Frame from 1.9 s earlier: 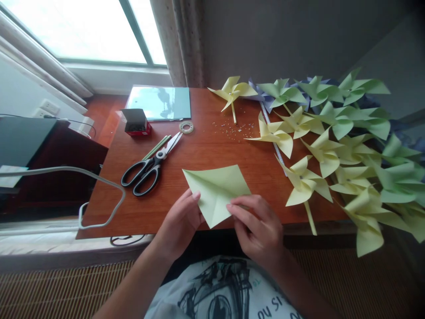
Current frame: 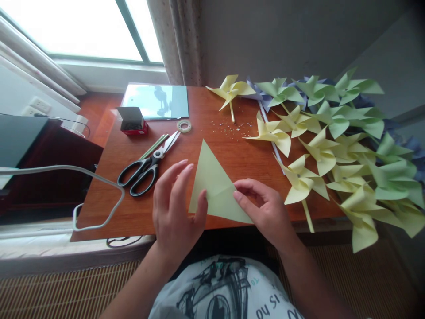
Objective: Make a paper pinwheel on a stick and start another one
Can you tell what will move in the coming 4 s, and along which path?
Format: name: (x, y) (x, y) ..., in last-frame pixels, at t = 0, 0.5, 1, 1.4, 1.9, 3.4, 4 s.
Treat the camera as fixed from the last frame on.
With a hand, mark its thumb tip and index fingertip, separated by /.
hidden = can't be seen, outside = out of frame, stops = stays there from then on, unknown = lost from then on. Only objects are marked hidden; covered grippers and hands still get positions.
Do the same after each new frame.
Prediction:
light green square paper sheet: (216, 189) (223, 183) (226, 203) (222, 195) (218, 195) (235, 207) (239, 204)
left hand: (209, 197)/(200, 167) (225, 206)/(235, 183) (223, 203)/(228, 192) (212, 185)/(210, 182) (209, 186)/(207, 183) (226, 208)/(221, 216) (218, 207)/(217, 214)
right hand: (234, 194)/(230, 191) (232, 198)/(227, 194) (238, 195)/(235, 187) (249, 197)/(245, 184) (243, 189)/(241, 189) (233, 187)/(233, 191) (241, 184)/(242, 188)

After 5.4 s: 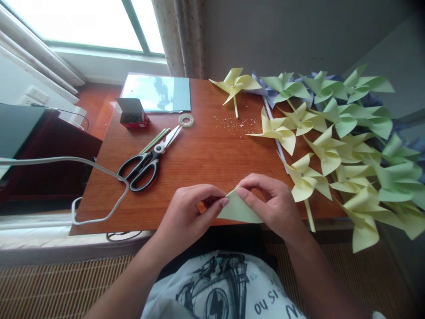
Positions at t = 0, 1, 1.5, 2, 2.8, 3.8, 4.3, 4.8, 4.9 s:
light green square paper sheet: (238, 208) (222, 196) (210, 184) (173, 175) (197, 181) (187, 185) (190, 183) (203, 158) (205, 155)
black and white handled scissors: (152, 156) (152, 156) (152, 156) (153, 154) (210, 165) (226, 161) (250, 164) (244, 171) (240, 171)
left hand: (229, 202)/(226, 207) (212, 190)/(210, 198) (192, 179)/(192, 184) (160, 175)/(160, 175) (182, 178)/(181, 180) (173, 180)/(159, 174) (185, 167)/(179, 164) (206, 139)/(202, 147) (206, 135)/(200, 146)
right hand: (238, 190)/(238, 195) (230, 188)/(233, 198) (233, 186)/(235, 199) (236, 188)/(232, 191) (224, 186)/(222, 181) (231, 185)/(232, 175) (244, 189)/(240, 184) (243, 184)/(241, 187) (238, 185)/(237, 187)

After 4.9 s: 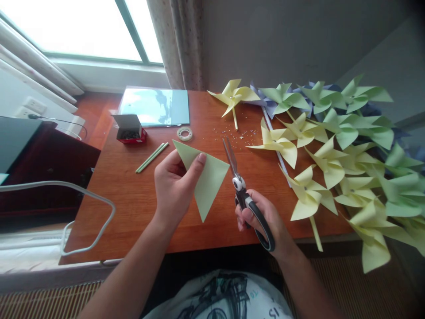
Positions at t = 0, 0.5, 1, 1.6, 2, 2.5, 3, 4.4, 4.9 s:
light green square paper sheet: (205, 177) (205, 174) (205, 173) (205, 173) (206, 173) (207, 172) (204, 170) (195, 182) (198, 184)
black and white handled scissors: (242, 193) (240, 193) (240, 192) (240, 193) (241, 193) (242, 191) (249, 175) (230, 169) (234, 165)
left hand: (207, 157)/(200, 167) (208, 155)/(199, 168) (206, 155)/(197, 166) (205, 156)/(198, 164) (206, 156)/(199, 165) (207, 157)/(199, 165) (205, 152)/(197, 161) (193, 165)/(190, 168) (196, 170)/(195, 172)
right hand: (241, 208)/(240, 207) (236, 211)/(239, 207) (229, 215)/(243, 206) (229, 217)/(242, 206) (229, 216)/(242, 205) (230, 214)/(242, 204) (238, 191)/(246, 190) (235, 185)/(239, 173) (241, 178)/(239, 165)

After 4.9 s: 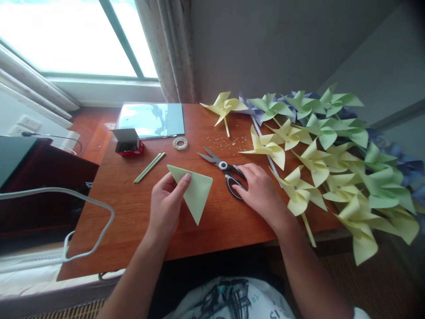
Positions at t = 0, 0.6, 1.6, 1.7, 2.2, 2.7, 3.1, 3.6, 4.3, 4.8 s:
light green square paper sheet: (195, 190) (205, 186) (235, 186) (236, 187) (226, 184) (222, 190) (219, 188) (221, 158) (188, 160) (170, 156)
black and white handled scissors: (228, 170) (209, 152) (209, 152) (209, 152) (209, 152) (209, 152) (209, 152) (220, 162) (230, 172) (229, 176)
left hand: (192, 176)/(191, 179) (203, 183)/(201, 172) (217, 199)/(214, 178) (217, 198)/(217, 180) (197, 179)/(201, 175) (201, 182)/(205, 179) (198, 180)/(203, 178) (197, 194)/(207, 188) (196, 180)/(195, 175) (181, 174)/(179, 172)
right hand: (236, 182)/(233, 170) (207, 200)/(214, 170) (254, 180)/(243, 171) (253, 182)/(244, 171) (246, 190)/(241, 183) (243, 195)/(238, 189) (242, 194)/(236, 186) (239, 176)/(237, 169) (241, 186)/(241, 173) (236, 189)/(237, 185)

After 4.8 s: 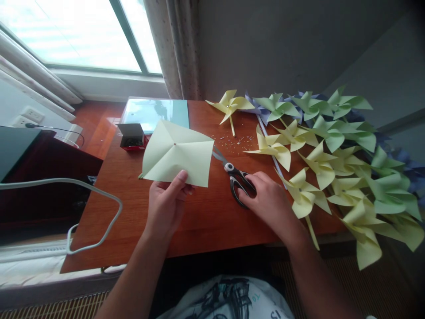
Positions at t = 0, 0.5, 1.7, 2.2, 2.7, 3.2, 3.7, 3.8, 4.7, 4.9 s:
light green square paper sheet: (177, 152) (184, 150) (197, 140) (199, 141) (200, 142) (199, 142) (200, 141) (200, 141) (202, 146) (203, 145)
black and white handled scissors: (234, 175) (254, 191) (240, 199) (240, 199) (241, 199) (240, 199) (240, 199) (240, 200) (241, 202) (242, 203)
left hand: (188, 171)/(185, 168) (195, 170)/(192, 168) (211, 161)/(210, 165) (213, 162)/(212, 167) (213, 162)/(212, 167) (214, 163)/(211, 166) (213, 163)/(211, 167) (213, 163)/(211, 167) (207, 160)/(206, 160) (208, 161)/(207, 160)
right hand: (241, 189)/(242, 184) (248, 214)/(244, 213) (245, 216)/(240, 214) (246, 215)/(241, 215) (245, 216)/(242, 215) (242, 218)/(243, 216) (241, 221)/(242, 217) (241, 222)/(242, 217) (237, 228)/(244, 220) (242, 224)/(243, 220)

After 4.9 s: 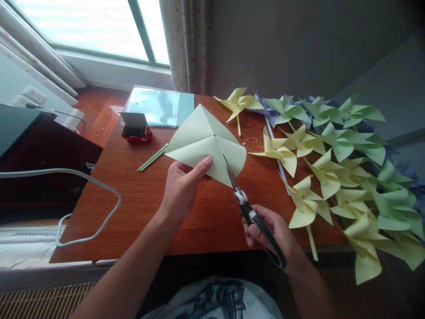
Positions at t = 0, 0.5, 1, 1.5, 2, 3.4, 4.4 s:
light green square paper sheet: (210, 143) (213, 150) (214, 149) (214, 149) (213, 148) (215, 148) (218, 150)
left hand: (214, 160)/(212, 159) (220, 166)/(218, 165) (223, 168)/(221, 167) (222, 168)/(221, 167) (221, 168)/(220, 167) (222, 170)/(221, 167) (223, 171)/(223, 170)
right hand: (244, 229)/(244, 225) (244, 223)/(242, 220) (244, 218)/(241, 220) (242, 219)/(240, 219) (241, 221)/(242, 220) (245, 220)/(241, 224) (239, 219)/(237, 221)

